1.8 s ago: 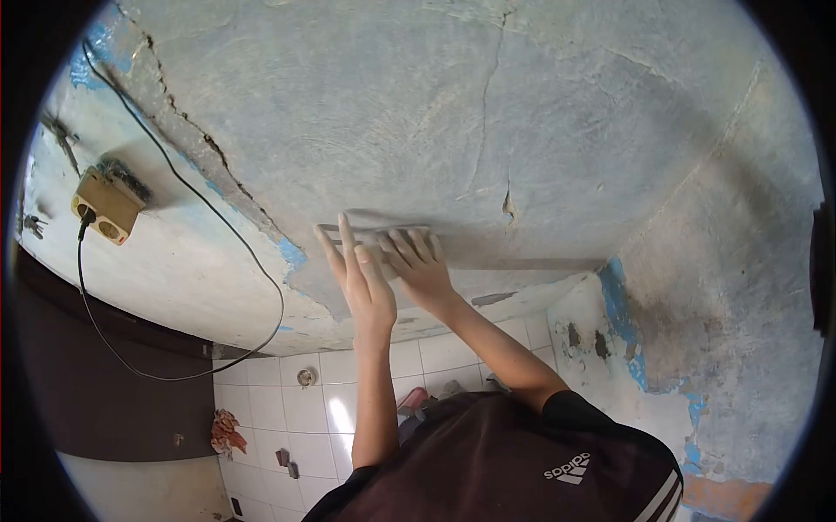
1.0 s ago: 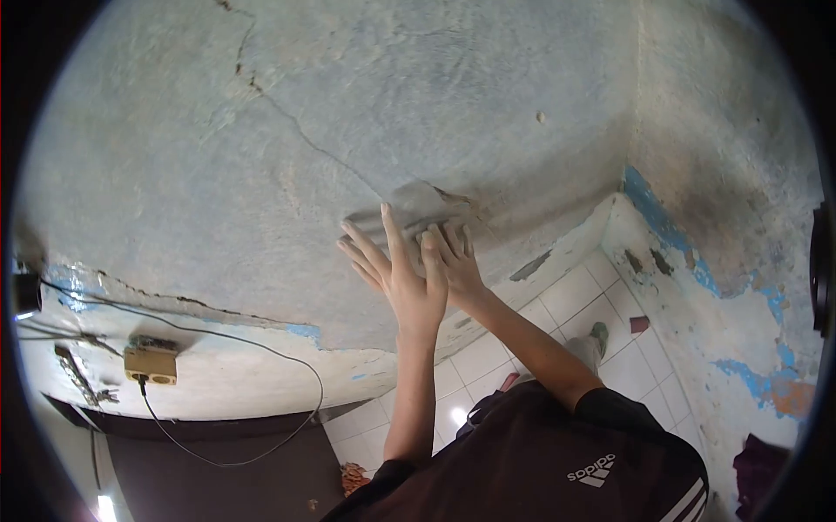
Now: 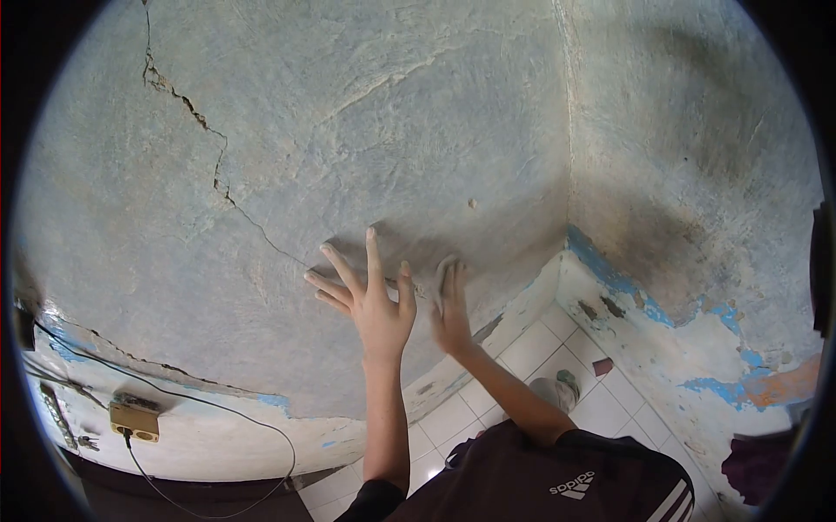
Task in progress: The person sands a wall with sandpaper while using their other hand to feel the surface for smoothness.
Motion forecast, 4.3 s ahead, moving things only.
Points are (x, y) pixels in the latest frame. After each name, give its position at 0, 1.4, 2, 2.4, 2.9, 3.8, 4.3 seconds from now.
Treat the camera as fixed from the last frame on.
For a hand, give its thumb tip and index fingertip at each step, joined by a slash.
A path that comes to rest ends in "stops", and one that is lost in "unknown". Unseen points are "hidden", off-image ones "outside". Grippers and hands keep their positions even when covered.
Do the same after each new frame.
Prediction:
dusty gray sandpaper: (447, 278) (516, 169) (513, 73) (496, 133) (468, 128) (410, 158) (310, 190)
left hand: (404, 270)/(375, 235) (483, 150)/(440, 127) (482, 163)/(434, 139) (462, 182)/(413, 166) (462, 202)/(413, 187) (426, 272)/(381, 255) (334, 344)/(294, 330)
right hand: (434, 292)/(454, 262) (505, 191)/(516, 153) (500, 108)/(507, 63) (499, 170)/(488, 125) (470, 171)/(453, 121) (403, 214)/(384, 156) (314, 266)/(287, 205)

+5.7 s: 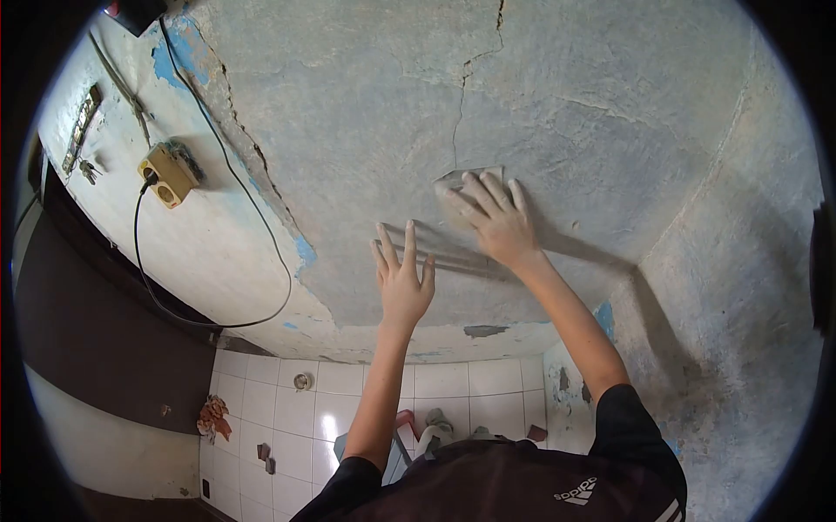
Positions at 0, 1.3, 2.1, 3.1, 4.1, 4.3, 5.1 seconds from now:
dusty gray sandpaper: (472, 191) (465, 188) (434, 289) (402, 289) (506, 283) (543, 279) (596, 271)
left hand: (430, 257)/(412, 224) (397, 255)/(382, 219) (376, 273)/(371, 241) (352, 296)/(330, 272) (504, 264)/(530, 236) (512, 266)/(537, 238) (543, 275)/(564, 254)
right hand: (479, 214)/(459, 183) (438, 222)/(429, 185) (420, 308)/(430, 281) (394, 303)/(384, 279) (489, 275)/(516, 275) (529, 271)/(550, 273) (581, 268)/(598, 265)

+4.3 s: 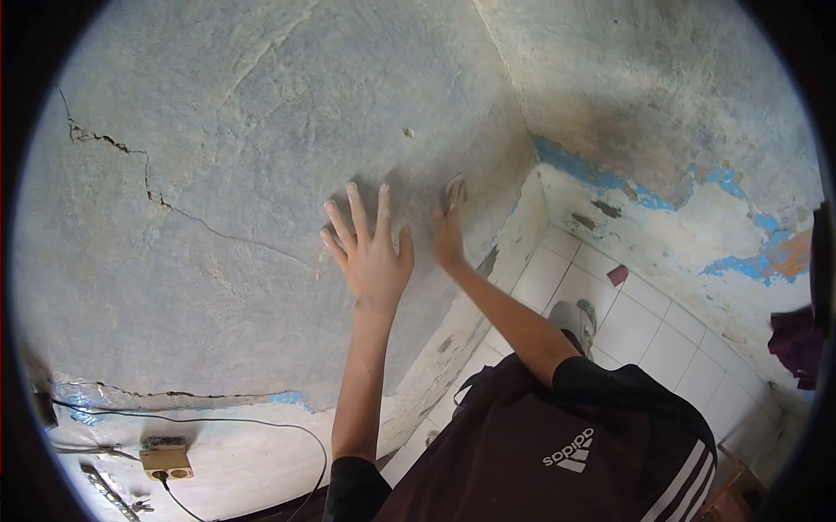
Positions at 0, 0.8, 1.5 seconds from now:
dusty gray sandpaper: (453, 196) (482, 134) (477, 120)
left hand: (403, 231)/(386, 189) (446, 195)/(437, 160) (468, 181)/(456, 146)
right hand: (434, 206)/(454, 183) (466, 149)/(479, 127) (466, 139)/(477, 113)

